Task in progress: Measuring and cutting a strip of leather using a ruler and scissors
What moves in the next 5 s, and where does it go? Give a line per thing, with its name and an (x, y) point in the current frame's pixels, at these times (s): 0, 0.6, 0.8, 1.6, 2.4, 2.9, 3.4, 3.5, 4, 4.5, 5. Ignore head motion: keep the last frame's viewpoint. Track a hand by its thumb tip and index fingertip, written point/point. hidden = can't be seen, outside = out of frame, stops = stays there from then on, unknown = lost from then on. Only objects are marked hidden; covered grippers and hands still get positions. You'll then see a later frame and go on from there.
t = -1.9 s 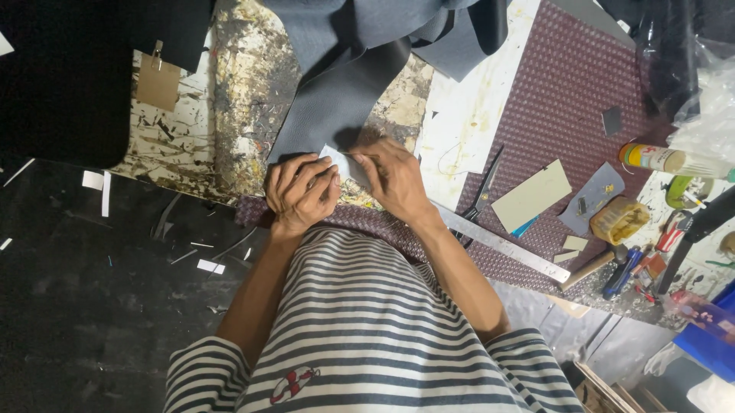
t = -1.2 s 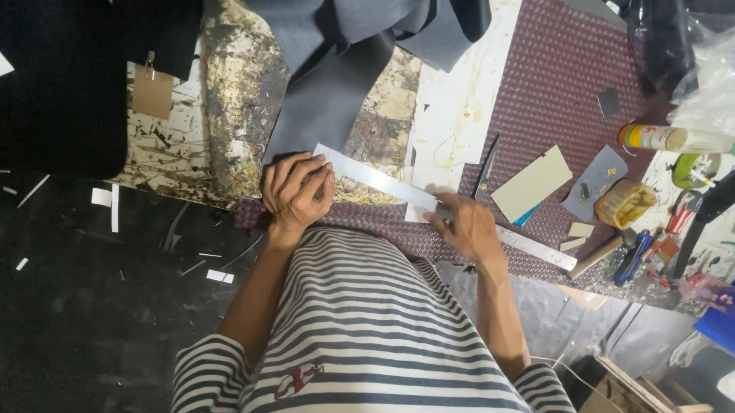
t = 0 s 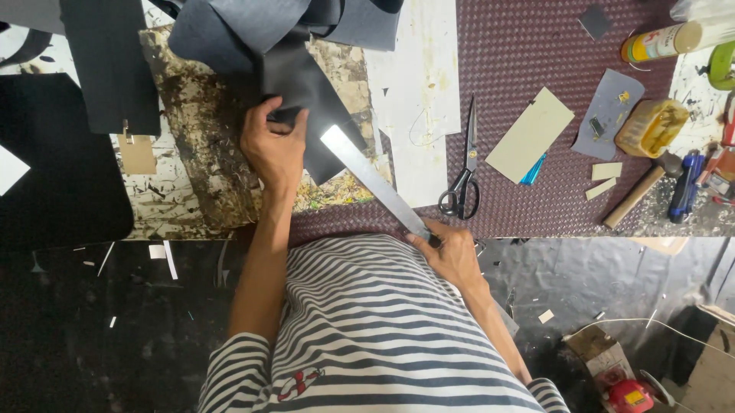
long steel ruler: (420, 228) (411, 229) (410, 231) (414, 236) stops
left hand: (305, 115)/(282, 100) (308, 133)/(298, 124) (306, 128)/(295, 122) (350, 157)/(339, 135) (355, 161)/(345, 141) (355, 161)/(344, 142) (354, 159)/(344, 139) stops
right hand: (413, 239)/(421, 224) (404, 241)/(413, 225) (405, 243)/(414, 227) (408, 250)/(415, 235) (409, 254)/(417, 239) stops

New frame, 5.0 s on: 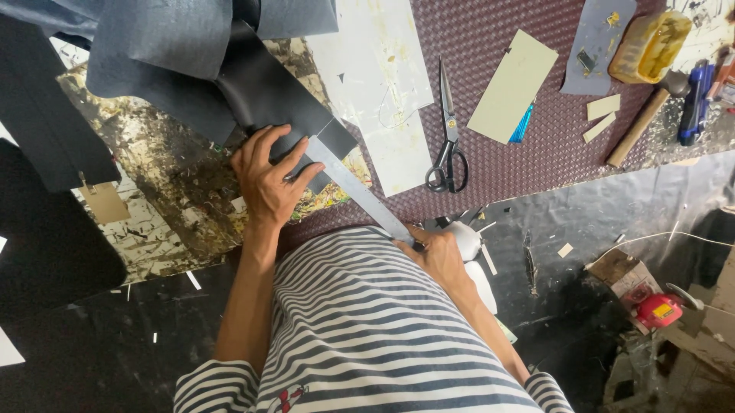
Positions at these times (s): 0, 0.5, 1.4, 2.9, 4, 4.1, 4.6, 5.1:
long steel ruler: (402, 233) (401, 233) (400, 230) (370, 241) (375, 242) (379, 246) (431, 225) (482, 118)
thin gold pen refill: hidden hidden hidden (326, 138) (393, 169) (404, 170) hidden hidden
left hand: (322, 163)/(307, 144) (322, 162)/(307, 144) (322, 163)/(307, 146) (329, 166)/(306, 144) (332, 165)/(308, 144) (333, 165)/(307, 143) (303, 156)/(291, 135) (276, 154)/(244, 153)
right hand: (401, 247)/(405, 229) (400, 245)/(405, 228) (399, 243)/(404, 227) (351, 132)/(339, 128) (410, 165)/(393, 160) (419, 175)/(406, 172) (424, 204)/(422, 198) (452, 28)/(453, 30)

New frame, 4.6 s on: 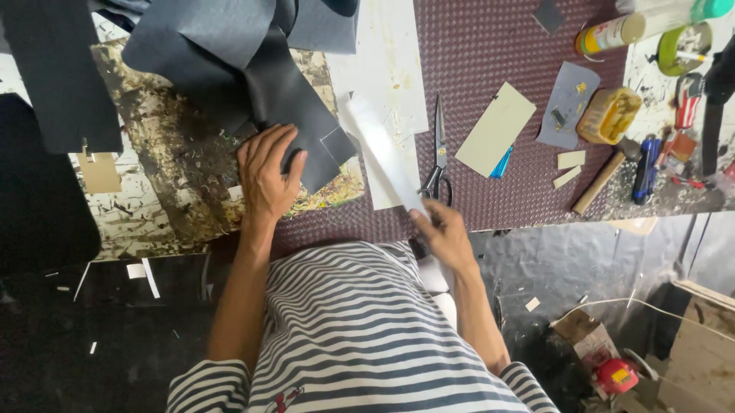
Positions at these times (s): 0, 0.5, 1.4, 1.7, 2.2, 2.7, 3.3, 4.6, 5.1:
long steel ruler: (419, 211) (463, 122) (520, 91) stops
large black and grey leather sheet: (253, 60) (246, 46) outside outside outside outside outside outside outside
left hand: (306, 151)/(297, 131) (279, 148)/(249, 142) (321, 144)/(280, 134) (330, 145)/(279, 138) (369, 161)/(354, 125) (363, 167)/(335, 128) (323, 169)/(273, 134) (379, 183)/(359, 166) (346, 179)/(307, 141)
right hand: (408, 215)/(407, 211) (449, 67)/(450, 71) (431, 113)/(427, 87) (408, 146)/(405, 144) (384, 161)/(379, 170) (384, 160)/(368, 120) (374, 146)/(361, 141) (380, 174)/(380, 163) (375, 161)/(379, 155)

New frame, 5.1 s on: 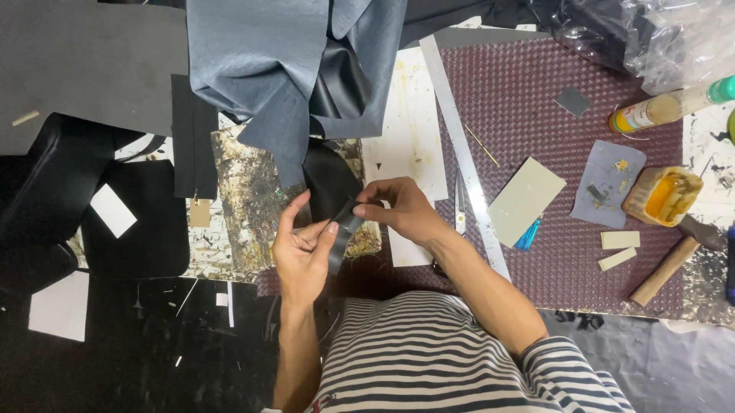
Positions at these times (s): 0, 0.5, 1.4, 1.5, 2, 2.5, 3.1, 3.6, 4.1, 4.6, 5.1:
large black and grey leather sheet: (294, 75) (296, 69) (308, 73) (308, 71) (299, 58) (306, 44) stops
black-handled scissors: (461, 220) (461, 220) (463, 225) (462, 224) (464, 254) (399, 234) (397, 233) stops
left hand: (330, 226)/(306, 194) (334, 225)/(315, 195) (364, 220)/(350, 195) (363, 211)/(348, 182) (360, 188)/(340, 154) (359, 177)/(345, 134) (358, 176)/(345, 132) (358, 180)/(346, 135) (357, 179)/(345, 134) (368, 186)/(357, 140) (364, 181)/(352, 144)
right hand: (352, 213)/(360, 209) (357, 212)/(369, 195) (449, 263)/(472, 260) (446, 268)/(469, 260) (451, 296)/(454, 281) (400, 279)/(401, 263) (394, 272)/(404, 261) (394, 271)/(404, 263) (393, 264)/(406, 264) stops

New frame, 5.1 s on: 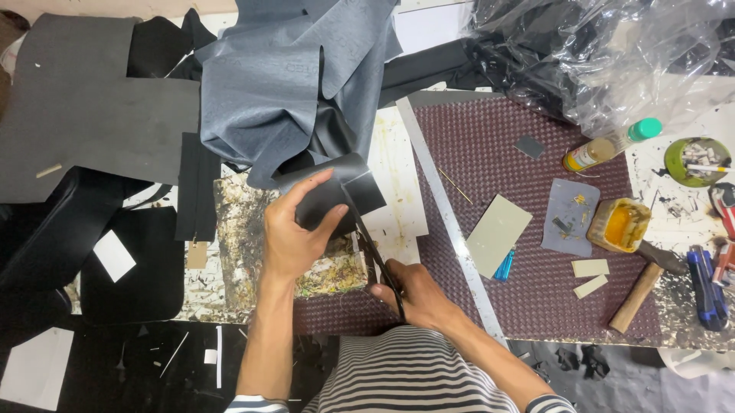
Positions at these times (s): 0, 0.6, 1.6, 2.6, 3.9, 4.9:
large black and grey leather sheet: (299, 98) (292, 117) (292, 121) (293, 118) (292, 115) (306, 123)
black-handled scissors: (373, 248) (378, 275) (378, 278) (374, 276) (379, 268) (425, 203)
left hand: (346, 205)/(335, 175) (324, 239)/(311, 198) (309, 257)/(303, 213) (311, 256)/(308, 210) (316, 250)/(299, 177) (357, 264)/(331, 230)
right hand: (375, 287)/(389, 291) (410, 322)/(410, 318) (398, 309)/(411, 299) (392, 307)/(409, 300) (402, 305)/(416, 299) (401, 257)/(418, 250)

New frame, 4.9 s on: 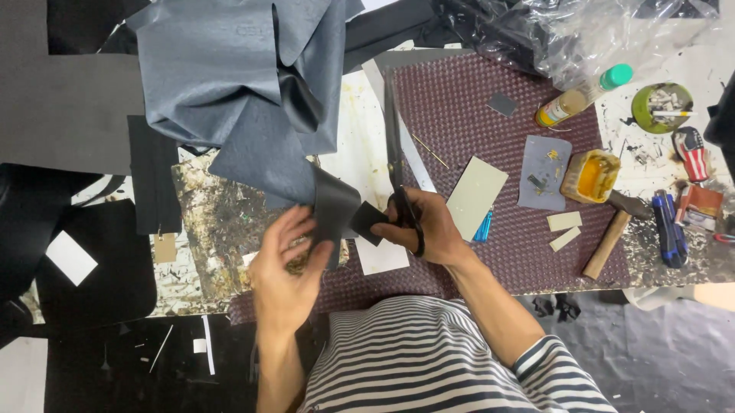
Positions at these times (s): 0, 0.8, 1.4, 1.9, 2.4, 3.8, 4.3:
large black and grey leather sheet: (255, 92) (239, 75) stops
black-handled scissors: (396, 172) (381, 197) (367, 197) (363, 198) (362, 198) (391, 187) (396, 206)
small black leather rectangle: (367, 223) (309, 115) (320, 120) (325, 125) (326, 124) (314, 134) (338, 158)
left hand: (330, 243)/(299, 209) (313, 134)/(259, 99) (327, 138)/(309, 117) (332, 142)/(314, 120) (334, 143)/(315, 118) (307, 147)/(300, 124) (337, 171)/(320, 170)
right hand: (376, 230)/(393, 221) (367, 242)/(383, 240) (368, 243)/(362, 245) (358, 243)/(359, 245) (357, 241)/(358, 245) (376, 208)/(395, 226) (398, 241)/(413, 225)

